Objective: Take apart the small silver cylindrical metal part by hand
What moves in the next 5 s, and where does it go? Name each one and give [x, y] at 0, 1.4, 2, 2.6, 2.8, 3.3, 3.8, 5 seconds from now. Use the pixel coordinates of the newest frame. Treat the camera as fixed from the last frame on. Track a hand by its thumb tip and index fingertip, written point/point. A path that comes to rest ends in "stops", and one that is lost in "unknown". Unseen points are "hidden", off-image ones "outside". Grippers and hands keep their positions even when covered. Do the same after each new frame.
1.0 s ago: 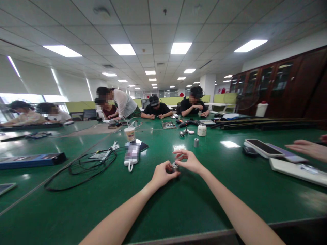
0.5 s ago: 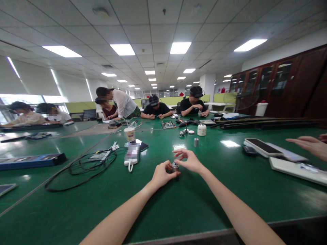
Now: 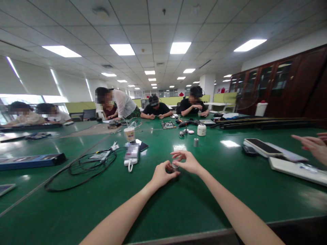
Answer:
right hand: [174, 163]/[171, 154] [179, 152]/[178, 149] [173, 164]/[170, 155] [175, 165]/[170, 155] [173, 165]/[169, 155] [176, 154]/[176, 149] [181, 158]/[179, 156] [175, 160]/[173, 151]

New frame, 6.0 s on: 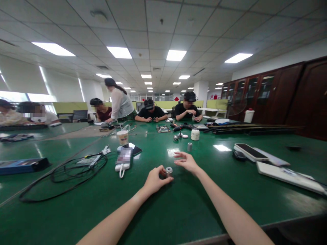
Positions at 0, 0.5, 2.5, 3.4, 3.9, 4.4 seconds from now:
small silver metal cylinder: [169, 172] [169, 173] [169, 175] [173, 170] stops
right hand: [174, 158]/[173, 154] [167, 170]/[165, 159] [164, 165]/[164, 161] [172, 176]/[168, 163] [172, 174]/[171, 171] [171, 173]/[172, 173]

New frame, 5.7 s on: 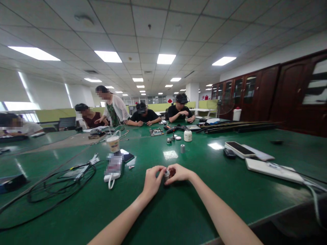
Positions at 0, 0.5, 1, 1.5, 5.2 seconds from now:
small silver metal cylinder: [167, 176] [167, 175] [166, 176] [166, 177] [166, 166]
left hand: [165, 169]/[167, 171] [167, 173]/[168, 170] [171, 178]/[169, 175] [170, 178]/[168, 175] unknown
right hand: [165, 178]/[166, 177] [169, 184]/[166, 174] [170, 171]/[164, 167] [164, 175]/[163, 166] [165, 164]/[170, 169]

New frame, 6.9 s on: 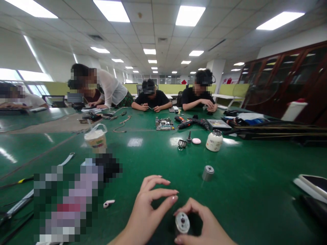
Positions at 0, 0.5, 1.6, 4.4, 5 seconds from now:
small silver metal cylinder: [182, 224] [182, 223] [181, 222] [178, 216] [178, 219]
left hand: [174, 199]/[178, 197] [179, 213]/[183, 211] [183, 229]/[185, 202] unknown
right hand: [179, 242]/[182, 221] [177, 242]/[180, 223] [184, 237]/[179, 214] [184, 213]/[180, 205] [190, 201]/[189, 198]

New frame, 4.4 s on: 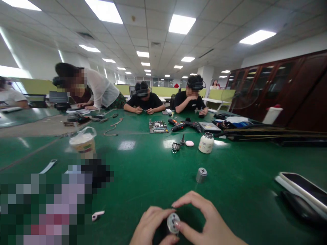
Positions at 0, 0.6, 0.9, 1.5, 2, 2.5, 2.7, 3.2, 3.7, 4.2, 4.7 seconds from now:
right hand: [180, 220]/[176, 211] [186, 207]/[184, 203] [181, 204]/[182, 202] [183, 219]/[178, 206] [176, 243]/[167, 223] outside/[167, 222] outside/[166, 220] outside/[167, 224] [185, 236]/[174, 206] [185, 227]/[174, 217] [187, 210]/[184, 216]

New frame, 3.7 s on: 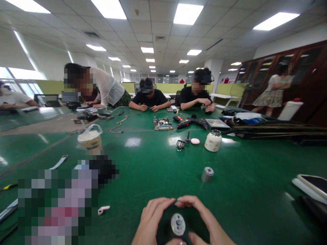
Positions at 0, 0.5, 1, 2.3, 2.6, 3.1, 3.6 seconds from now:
left hand: [180, 241]/[176, 203] [179, 241]/[177, 217] [179, 239]/[177, 217] [178, 239]/[177, 216] [180, 242]/[178, 217] [179, 241]/[176, 217] [178, 235]/[182, 212]
right hand: [188, 236]/[177, 205] [189, 228]/[177, 217] [191, 211]/[187, 216] [187, 202]/[185, 199] [180, 212]/[182, 211] [190, 205]/[189, 201] [180, 240]/[170, 216]

